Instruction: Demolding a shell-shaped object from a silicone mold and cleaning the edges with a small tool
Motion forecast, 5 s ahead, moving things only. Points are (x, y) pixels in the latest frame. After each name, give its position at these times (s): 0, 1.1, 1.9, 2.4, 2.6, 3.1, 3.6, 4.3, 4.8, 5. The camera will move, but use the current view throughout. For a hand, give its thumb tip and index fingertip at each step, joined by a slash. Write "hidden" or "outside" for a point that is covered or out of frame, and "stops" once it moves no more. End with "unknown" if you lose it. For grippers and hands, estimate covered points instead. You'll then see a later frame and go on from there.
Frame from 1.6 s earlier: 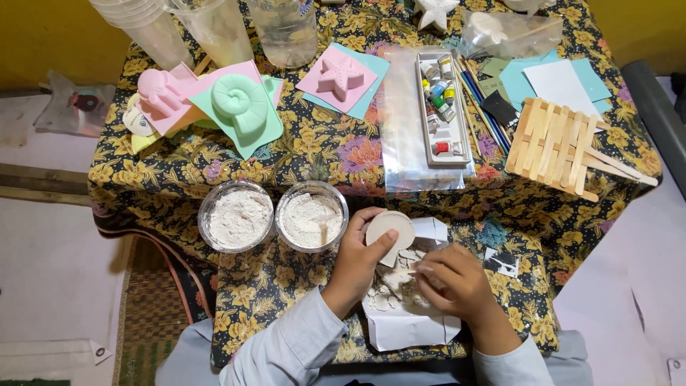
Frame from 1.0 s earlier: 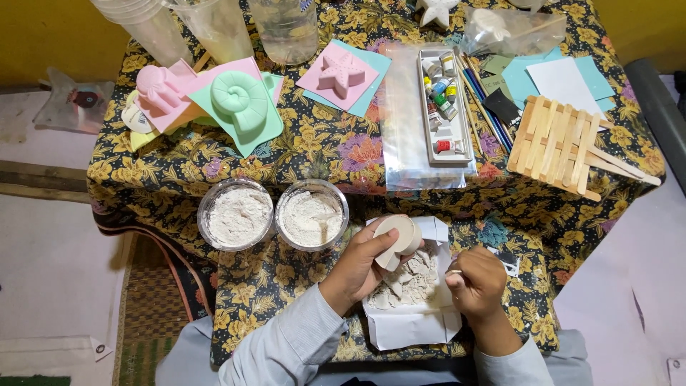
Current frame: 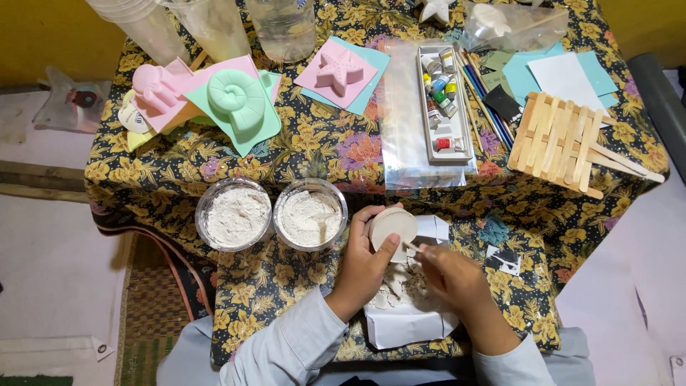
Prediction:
white plaster shell cast: (393, 232) (392, 232) (396, 240) (403, 251) (406, 254) (402, 254) (407, 266) (408, 261) (417, 260) (436, 242)
small wooden stick tool: (414, 248) (420, 242) (428, 240) (429, 246) (428, 244) (427, 250) (424, 253) (440, 244) (451, 256) (485, 240)
left hand: (397, 234)/(385, 210) (396, 235)/(387, 209) (397, 242)/(392, 215) (404, 252)/(406, 224) (408, 256)/(411, 229) (404, 258)/(409, 233) (409, 270)/(416, 247) (409, 266)/(407, 238) (416, 274)/(415, 228) (438, 294)/(426, 244)
right hand: (425, 260)/(426, 258) (432, 249)/(431, 251) (446, 236)/(434, 239) (456, 242)/(435, 237) (456, 238)/(436, 238) (456, 238)/(435, 242) (450, 237)/(431, 244) (438, 260)/(436, 240) (433, 257)/(427, 254) (461, 240)/(452, 242)

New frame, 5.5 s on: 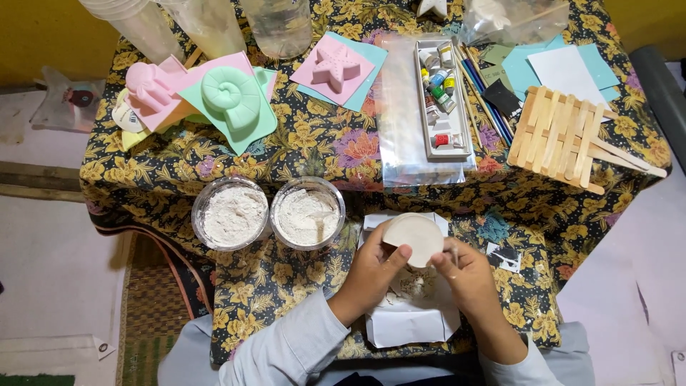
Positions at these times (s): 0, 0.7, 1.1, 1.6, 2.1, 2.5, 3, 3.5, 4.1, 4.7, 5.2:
white plaster shell cast: (414, 238) (388, 234) (387, 235) (392, 242) (391, 242) (398, 252) (395, 244) (389, 243) (397, 253) (393, 250) (391, 247)
small wooden stick tool: (453, 255) (431, 251) (412, 253) (419, 244) (418, 250) (423, 248) (425, 252) (428, 252) (424, 250) (419, 251) (420, 255)
left hand: (408, 249)/(407, 219) (390, 236)/(382, 208) (397, 233)/(384, 211) (399, 242)/(390, 219) (395, 242)/(389, 220) (404, 253)/(400, 230) (405, 248)/(396, 215) (398, 246)/(394, 208) (403, 258)/(405, 215) (400, 254)/(403, 213) (397, 253)/(400, 209)
right hand: (435, 256)/(428, 263) (423, 255)/(431, 243) (424, 255)/(424, 252) (433, 244)/(426, 241) (436, 244)/(426, 244) (442, 238)/(429, 239) (447, 246)/(428, 246) (434, 250)/(430, 249) stops

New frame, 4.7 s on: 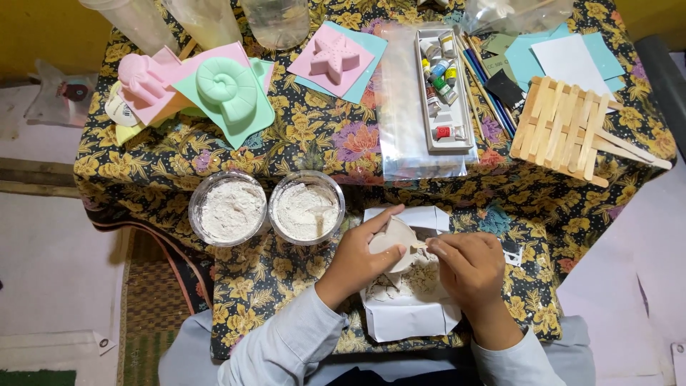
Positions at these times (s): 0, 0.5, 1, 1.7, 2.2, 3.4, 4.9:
white plaster shell cast: (393, 243) (392, 240) (406, 264) (403, 264) (404, 272) (397, 241) (402, 225)
small wooden stick tool: (420, 244) (422, 248) (424, 243) (419, 245) (417, 251) (457, 254) (467, 242)
left hand: (401, 248)/(404, 206) (398, 247)/(401, 202) (411, 272)/(421, 229) (408, 272)/(418, 230) (410, 284)/(423, 242) (404, 247)/(394, 219) (391, 226)/(384, 204)
right hand: (433, 238)/(429, 245) (434, 241)/(430, 245) (441, 235)/(432, 237) (439, 236)/(425, 239) (433, 238)/(423, 244) (442, 251)/(449, 250) (475, 251)/(458, 206)

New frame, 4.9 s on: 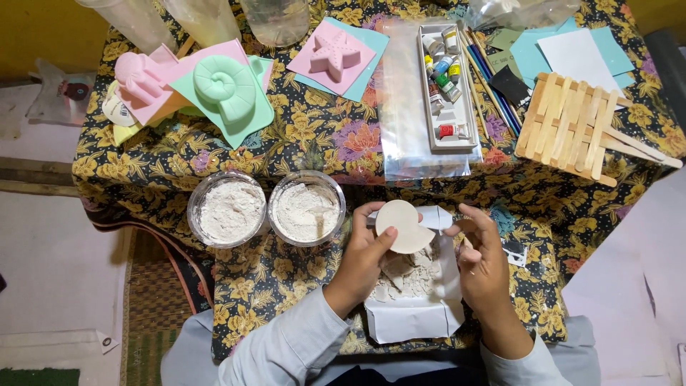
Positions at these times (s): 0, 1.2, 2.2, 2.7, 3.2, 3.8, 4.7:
white plaster shell cast: (402, 226) (391, 228) (401, 236) (399, 236) (405, 246) (411, 259) (409, 265)
small wooden stick tool: (467, 243) (423, 250) (424, 242) (424, 242) (432, 238) (435, 245) (442, 243)
left hand: (391, 228)/(384, 205) (398, 234)/(392, 197) (403, 244)/(400, 208) (399, 237)/(395, 211) (406, 249)/(408, 223) (412, 269)/(419, 241) (410, 277)/(420, 250)
right hand: (476, 253)/(459, 207) (425, 251)/(423, 252) (430, 241)/(433, 239) (433, 243)/(433, 240) (441, 236)/(440, 236) (451, 232)/(439, 241) (445, 234)/(431, 244)

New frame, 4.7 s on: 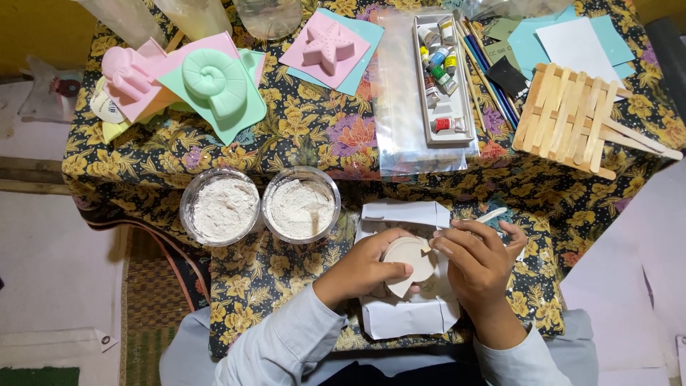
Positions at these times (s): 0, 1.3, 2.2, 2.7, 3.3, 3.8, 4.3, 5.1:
white plaster shell cast: (408, 262) (408, 249) (413, 233) (403, 237) (402, 238) (403, 239) (402, 237) (398, 228)
small wooden stick tool: (442, 239) (446, 241) (442, 234) (441, 229) (432, 235) (433, 236) (431, 239) (421, 246)
left hand: (409, 274)/(419, 247) (405, 254)/(419, 227) (416, 250)/(406, 195) (420, 257)/(409, 207) (419, 260)/(409, 211) (423, 262)/(409, 211) (422, 259)/(407, 208) (412, 245)/(392, 200)
right hand: (444, 231)/(430, 241) (458, 236)/(451, 237) (452, 239)/(443, 224) (447, 235)/(444, 218) (437, 236)/(434, 229) (437, 237)/(436, 232) (436, 239)/(434, 234) (428, 244)/(426, 241)

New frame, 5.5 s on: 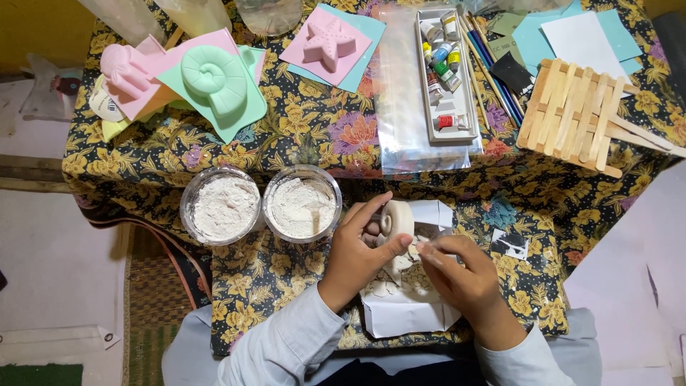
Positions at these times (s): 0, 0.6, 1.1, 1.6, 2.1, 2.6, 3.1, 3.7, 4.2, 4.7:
white plaster shell cast: (397, 223) (391, 225) (389, 228) (407, 238) (401, 232) (398, 229) (401, 229) (402, 229) (405, 232) (401, 236)
small wooden stick tool: (422, 248) (417, 257) (419, 264) (467, 268) (477, 252) (435, 260) (436, 243) (436, 243) (458, 236) (429, 258)
left hand: (409, 239)/(388, 195) (399, 235)/(387, 199) (392, 232)/(387, 198) (393, 242)/(393, 210) (388, 246)/(393, 196) (401, 259)/(386, 199) (408, 264)/(388, 201) (408, 265)/(389, 199) (407, 270)/(398, 198) (401, 252)/(395, 206)
right hand: (421, 247)/(420, 247) (413, 260)/(413, 256) (417, 267)/(412, 263) (430, 274)/(446, 251) (464, 245)/(457, 218) (430, 262)/(441, 256) (436, 248)/(447, 244) (436, 250)/(445, 246) (456, 243)/(464, 237) (435, 261)/(438, 253)

